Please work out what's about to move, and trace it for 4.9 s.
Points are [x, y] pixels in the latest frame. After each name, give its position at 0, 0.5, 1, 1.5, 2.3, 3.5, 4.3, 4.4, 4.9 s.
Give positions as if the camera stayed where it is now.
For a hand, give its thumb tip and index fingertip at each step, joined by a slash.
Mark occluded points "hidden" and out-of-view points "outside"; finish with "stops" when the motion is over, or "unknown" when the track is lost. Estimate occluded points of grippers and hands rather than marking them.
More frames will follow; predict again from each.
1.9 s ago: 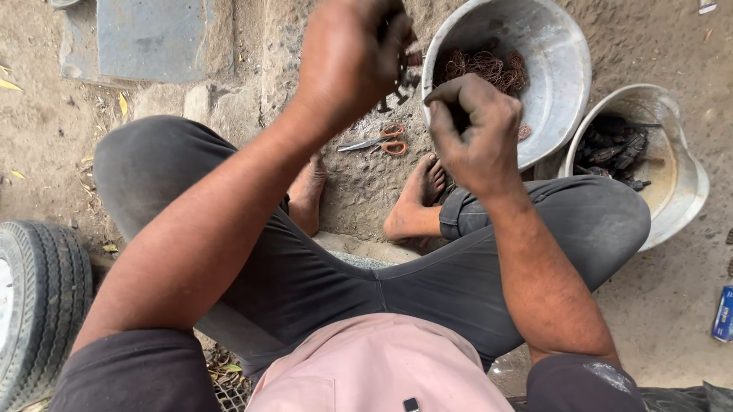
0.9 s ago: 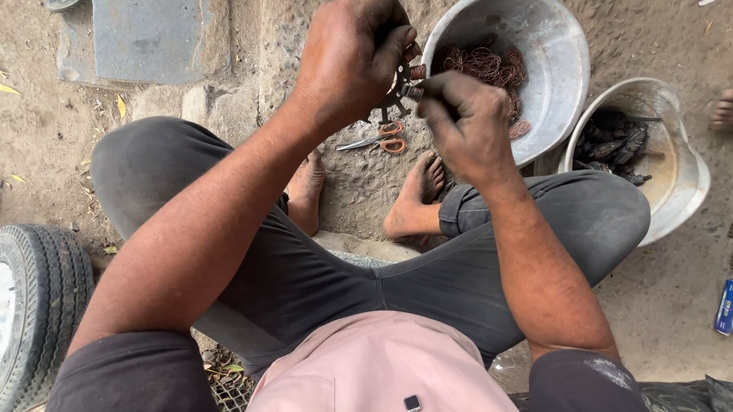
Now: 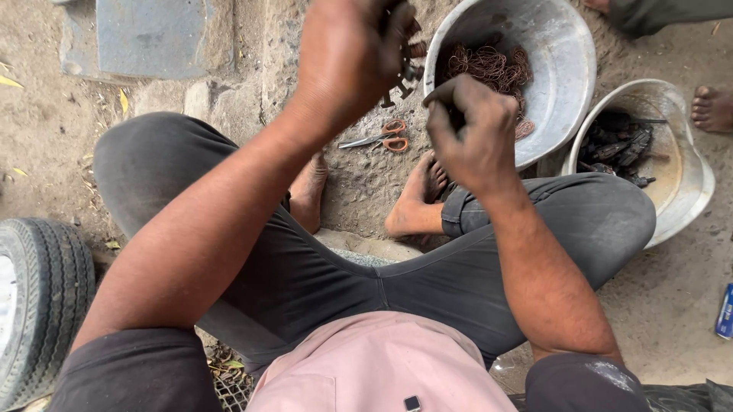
toothed metal stator with copper windings: [400, 69] [404, 73] [407, 76] [406, 79] [401, 78] [414, 90] [405, 77] stops
thin copper wire strand: [429, 87] [428, 91] [427, 96] [430, 93] [434, 87] hidden hidden hidden [446, 84]
left hand: [409, 14]/[399, 18] [408, 17]/[402, 21] [410, 21]/[403, 21] [409, 24]/[401, 29] [409, 23]/[403, 26] [421, 38]/[414, 38] [411, 16]/[406, 23] [414, 23]/[410, 28] [416, 26]/[410, 31]
right hand: [439, 89]/[435, 97] [447, 93]/[441, 99] [444, 93]/[438, 102] [450, 91]/[443, 101] [445, 89]/[440, 92] [447, 103]/[439, 96] [455, 91]/[449, 83] [444, 99]/[439, 90] [461, 86]/[455, 95]

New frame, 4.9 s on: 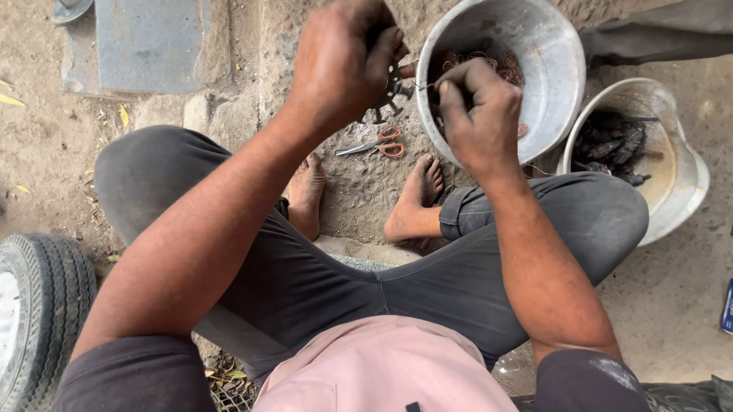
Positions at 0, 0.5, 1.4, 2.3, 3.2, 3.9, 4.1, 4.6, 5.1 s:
toothed metal stator with copper windings: [391, 85] [392, 86] [389, 75] [385, 73] [397, 83] [403, 93] [403, 97] [397, 87] [407, 99]
left hand: [395, 29]/[390, 35] [392, 32]/[388, 38] [389, 16]/[385, 22] [386, 17]/[382, 24] [393, 34]/[385, 41] [401, 39]/[392, 39] [404, 49]/[393, 47] [393, 36]/[385, 41] [407, 50]/[395, 53]
right hand: [443, 88]/[439, 97] [431, 100]/[426, 88] [446, 84]/[443, 87] [444, 100]/[437, 104] [439, 103]/[437, 117] [428, 95]/[428, 95] [434, 97]/[431, 103] [449, 110]/[440, 117] [437, 95]/[433, 100]

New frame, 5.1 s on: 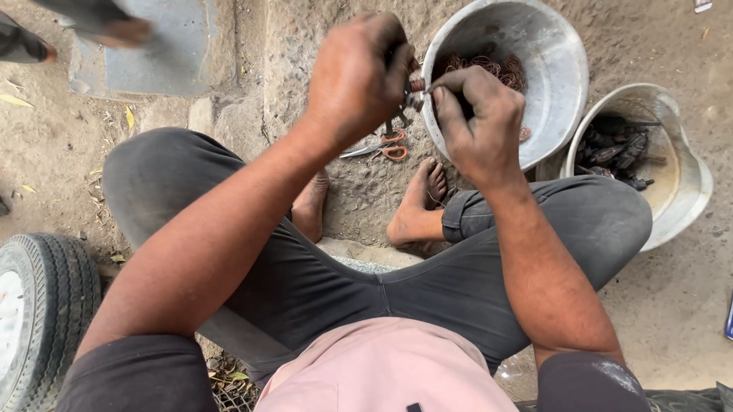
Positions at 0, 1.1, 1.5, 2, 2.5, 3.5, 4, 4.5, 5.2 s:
toothed metal stator with copper windings: [407, 96] [405, 101] [400, 92] [399, 87] [388, 69] [393, 119] [395, 135] stops
thin copper wire strand: [428, 90] [428, 93] [434, 95] [442, 105] hidden hidden hidden hidden hidden
left hand: [407, 47]/[395, 50] [405, 49]/[396, 57] [398, 40]/[389, 47] [396, 35]/[386, 42] [384, 12]/[380, 20] [412, 126]/[413, 106] [439, 87]/[420, 96] unknown
right hand: [437, 92]/[434, 98] [439, 95]/[435, 100] [451, 94]/[445, 100] [464, 99]/[457, 105] [471, 102]/[465, 108] [532, 98]/[535, 102] [648, 100]/[653, 103] [645, 71]/[651, 73] [461, 53]/[452, 62]

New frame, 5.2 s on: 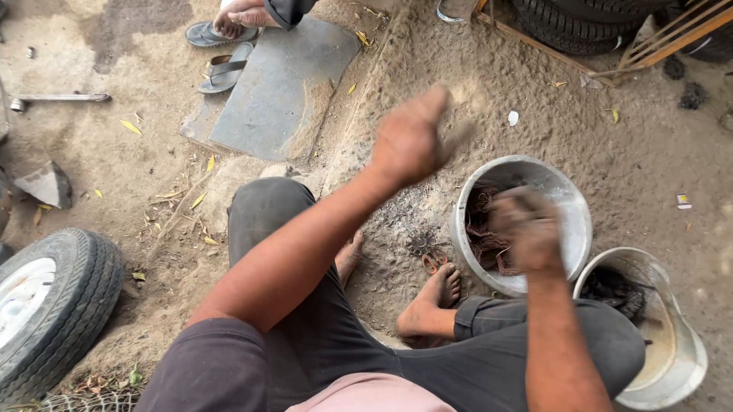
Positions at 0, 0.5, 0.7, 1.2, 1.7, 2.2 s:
thin copper wire strand: hidden [457, 153] [464, 168] [481, 204] [488, 201] [520, 216]
left hand: [471, 132]/[440, 117] [455, 125]/[461, 144] [493, 171]/[475, 165] [501, 179]/[500, 175] [489, 176]/[480, 172] [516, 227]/[506, 215]
right hand: [505, 198]/[497, 202] [421, 236]/[417, 235] [452, 232]/[445, 224] [485, 211]/[482, 207] [483, 213]/[486, 207] [532, 212]/[533, 213]

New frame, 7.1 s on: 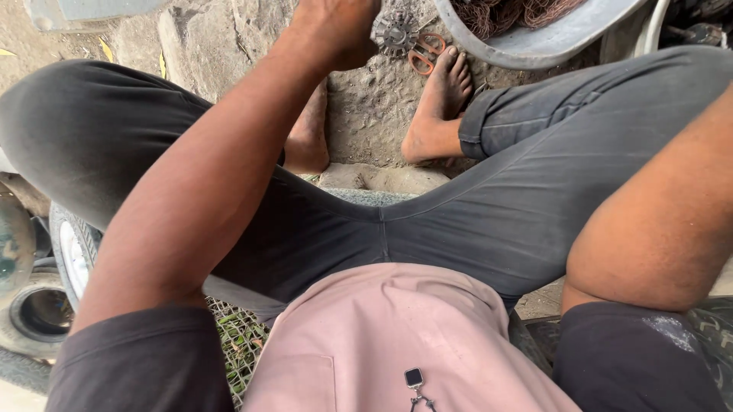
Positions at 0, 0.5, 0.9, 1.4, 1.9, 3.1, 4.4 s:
toothed metal stator with copper windings: [396, 34] [415, 15] outside outside outside outside outside

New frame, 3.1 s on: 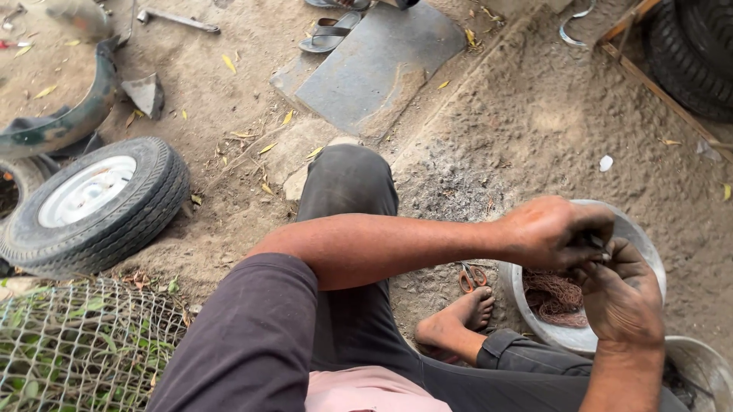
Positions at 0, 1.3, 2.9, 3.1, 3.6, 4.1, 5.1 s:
toothed metal stator with copper windings: [593, 245] [567, 241] hidden hidden [567, 252] [566, 257] [591, 261]
left hand: [599, 253]/[601, 237] [558, 255]/[574, 240] [598, 258]/[601, 236] [578, 239]/[580, 219] [579, 237]/[581, 239] [573, 238]/[576, 243] [578, 227]/[578, 261]
right hand: [596, 261]/[604, 255] [583, 251]/[605, 247] [562, 256]/[568, 253] [588, 255]/[596, 250] [598, 263]/[604, 265] [600, 274]/[597, 264] [613, 277]/[628, 278]

